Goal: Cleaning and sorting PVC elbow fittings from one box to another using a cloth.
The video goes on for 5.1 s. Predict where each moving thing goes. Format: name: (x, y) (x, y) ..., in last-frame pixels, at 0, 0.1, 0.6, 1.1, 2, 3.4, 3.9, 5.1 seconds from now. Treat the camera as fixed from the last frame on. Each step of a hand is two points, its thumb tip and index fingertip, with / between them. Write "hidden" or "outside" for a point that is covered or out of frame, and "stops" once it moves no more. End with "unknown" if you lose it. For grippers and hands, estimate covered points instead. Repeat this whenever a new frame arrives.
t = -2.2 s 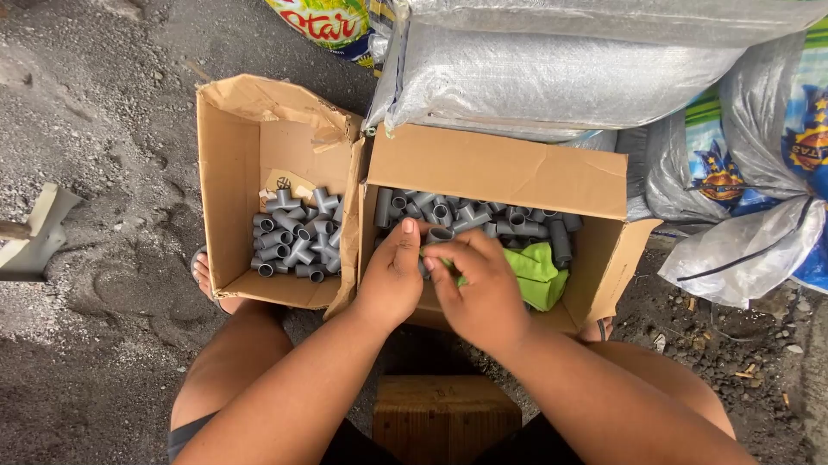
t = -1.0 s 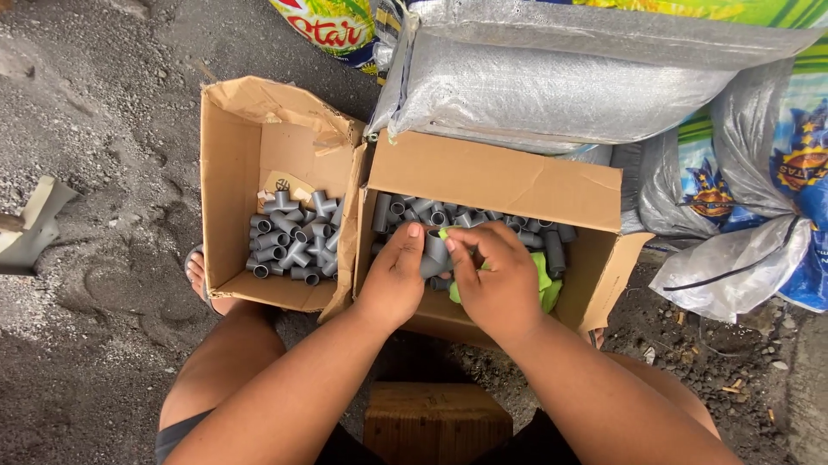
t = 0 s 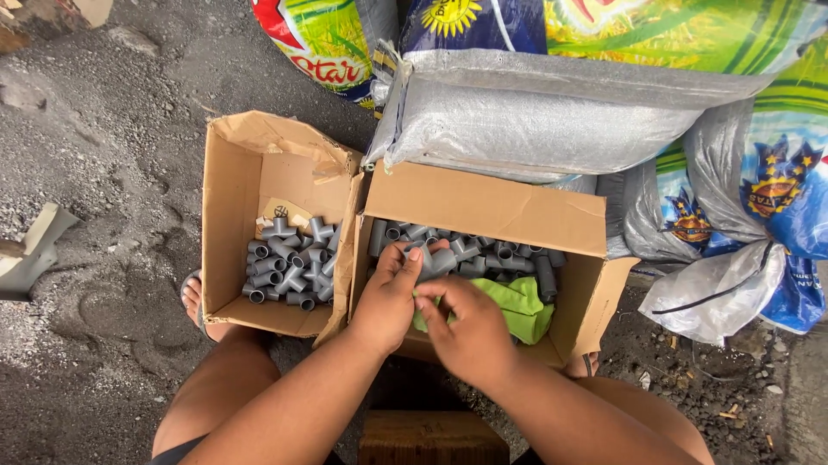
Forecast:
lime green cloth: (514, 305) (527, 306) (537, 306) (527, 307) (518, 306) (527, 303) stops
left hand: (418, 251)/(426, 254) (412, 244)/(426, 251) (435, 261)/(436, 261) (433, 264)/(434, 255) (412, 254)/(421, 255) (412, 264)/(418, 255) stops
right hand: (420, 303)/(417, 293) (440, 272)/(438, 263) (463, 262)/(457, 256) (445, 290)/(442, 257) (424, 303)/(419, 290) (448, 274)/(444, 259) (446, 278)/(443, 263) (443, 279)/(440, 262)

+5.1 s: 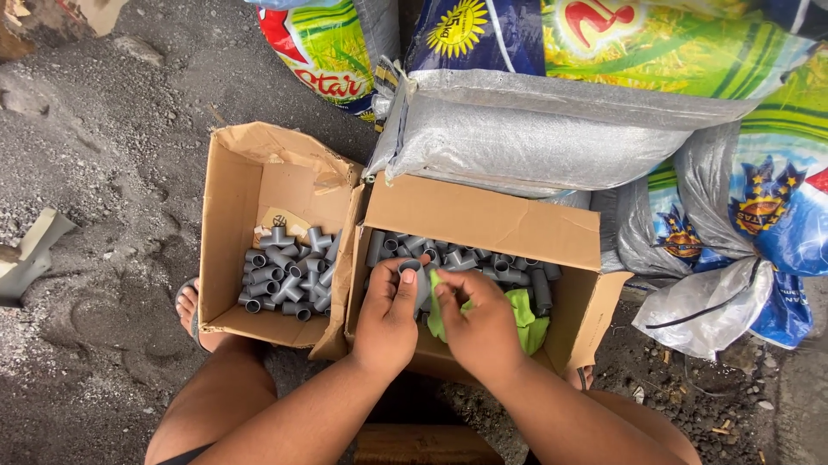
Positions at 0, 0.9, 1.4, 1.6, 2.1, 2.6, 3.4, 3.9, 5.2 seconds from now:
lime green cloth: (524, 319) (521, 321) (511, 320) (523, 321) (530, 321) (453, 320) (531, 320) stops
left hand: (409, 273)/(419, 265) (419, 278)/(418, 267) (409, 272)/(413, 267) (409, 272)/(412, 265) (432, 286)/(429, 278) (431, 284)/(432, 276) (415, 281)/(426, 274) (383, 268)/(405, 267) (419, 272)/(445, 292)
right hand: (441, 289)/(438, 273) (440, 290)/(436, 261) (428, 310)/(422, 283) (435, 290)/(428, 267) (441, 286)/(438, 270) (441, 285)/(441, 270) (443, 285)/(440, 266) (434, 287)/(429, 261) (439, 300)/(431, 281)

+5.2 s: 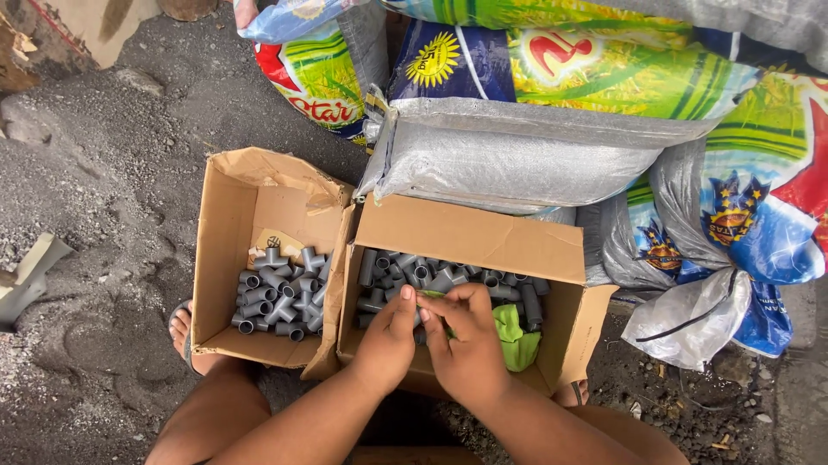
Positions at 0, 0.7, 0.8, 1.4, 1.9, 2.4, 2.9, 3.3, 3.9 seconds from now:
gray PVC tee fitting: (417, 310) (426, 282) (422, 282) (420, 278) (408, 281) (413, 280) (414, 288) (412, 281) (403, 282)
left hand: (407, 288)/(434, 308) (408, 287)/(418, 315) (403, 284)/(420, 302) (405, 288)/(423, 303) (403, 294)/(413, 283) (398, 291)/(414, 289) (419, 297)/(417, 283) (413, 291)/(414, 276) (398, 283)/(411, 291)
right hand: (426, 315)/(418, 296) (427, 311)/(426, 295) (425, 317)/(422, 301) (429, 305)/(429, 303) (420, 306)/(423, 295) (416, 303)/(417, 300) (442, 286)/(444, 281) (431, 297)/(432, 291) (425, 303)/(422, 293)

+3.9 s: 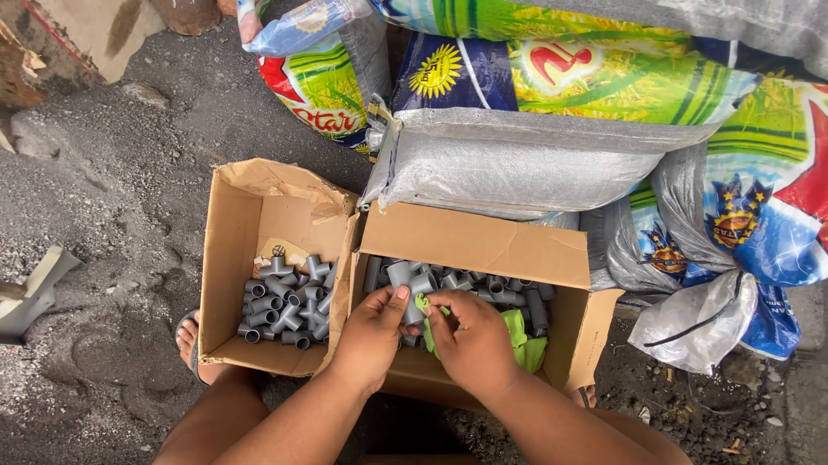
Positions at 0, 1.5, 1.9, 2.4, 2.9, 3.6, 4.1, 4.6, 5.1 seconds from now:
lime green cloth: (521, 341) (481, 337) (515, 337) (545, 334) (534, 336) (485, 324) (459, 298) (507, 327) (474, 303)
gray PVC tee fitting: (409, 288) (292, 306) (289, 330) stops
gray PVC tee fitting: hidden hidden hidden hidden hidden (435, 320) (423, 293) (409, 284) (429, 295)
left hand: (404, 290)/(416, 297) (308, 319)/(291, 322) (405, 350)/(401, 335) (426, 347)/(439, 318) (431, 315)/(428, 299) (427, 298)/(443, 284) (403, 281)/(413, 259) (395, 283)/(403, 262) (400, 273)/(425, 263)
right hand: (431, 309)/(428, 299) (489, 279)/(491, 270) (549, 297)/(544, 287) (599, 308)/(584, 297) (566, 304)/(555, 295) (467, 310)/(460, 302) (453, 298)/(441, 282) (428, 311)/(420, 298) (454, 285)/(449, 275)

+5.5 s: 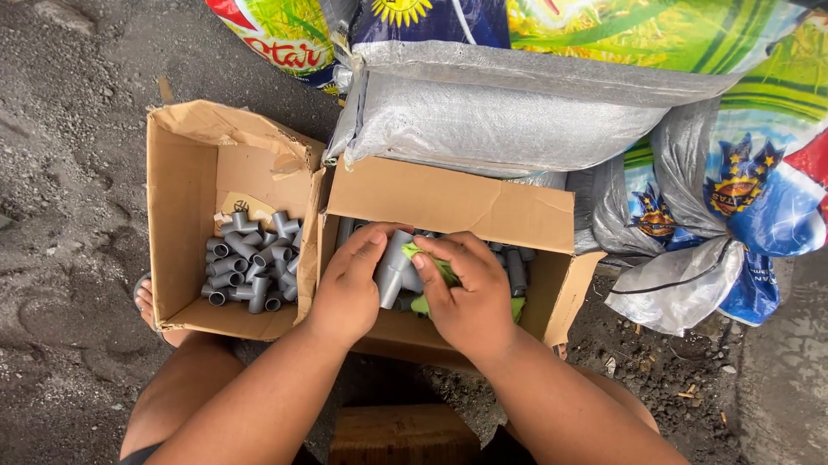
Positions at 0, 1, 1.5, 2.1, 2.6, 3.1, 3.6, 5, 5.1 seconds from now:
lime green cloth: (441, 269) (434, 278) (431, 279) (419, 301) (431, 288) (427, 292) (440, 269) (428, 290) (437, 281)
gray PVC tee fitting: (396, 269) (389, 262) (389, 260) (385, 256) (394, 244) (393, 246) (391, 253) (396, 255) (396, 260)
left hand: (380, 233)/(411, 232) (388, 242)/(386, 222) (370, 253)/(395, 222) (385, 257)/(395, 226) (405, 266)/(398, 228) (399, 263)/(399, 222) (393, 266)/(401, 226) (403, 273)/(401, 221) (403, 272)/(401, 225)
right hand: (421, 253)/(413, 238) (416, 258)/(410, 250) (407, 263)/(401, 257) (415, 248)/(413, 235) (436, 231)/(424, 236) (419, 249)/(422, 246) (419, 249)/(419, 248) (425, 246)/(423, 238) (416, 260)/(406, 252)

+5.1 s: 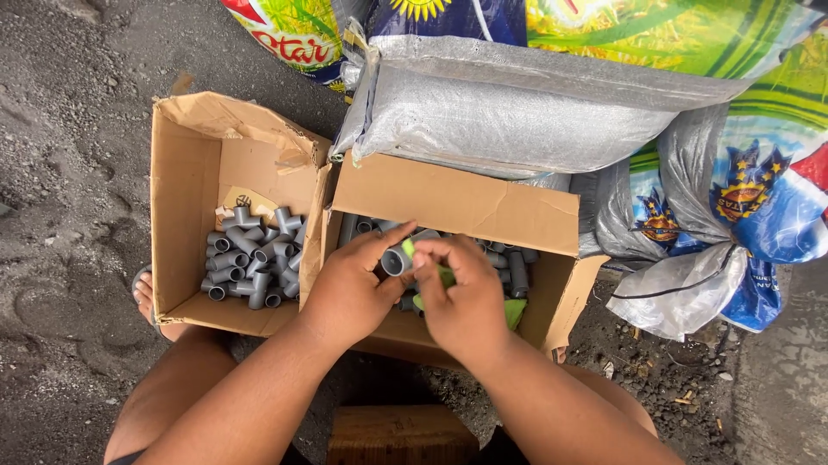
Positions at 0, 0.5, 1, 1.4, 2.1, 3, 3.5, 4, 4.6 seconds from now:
lime green cloth: (445, 278) (434, 293) (436, 280) (514, 310) (436, 273) stops
gray PVC tee fitting: (404, 256) (403, 248) (379, 231) (379, 233) (362, 225) (359, 252) (361, 266) (350, 258) (354, 254)
left hand: (411, 268)/(409, 221) (410, 261)/(412, 224) (372, 245)/(387, 214) (379, 242)/(389, 217) (375, 231)/(366, 200) (395, 239)/(381, 241) (400, 258)/(392, 259) (390, 250)/(382, 250) (388, 249)/(383, 247)
right hand: (424, 256)/(414, 247) (430, 245)/(426, 238) (417, 262)/(417, 262) (410, 266)/(399, 269) (436, 246)/(436, 236) (425, 252)/(424, 244) stops

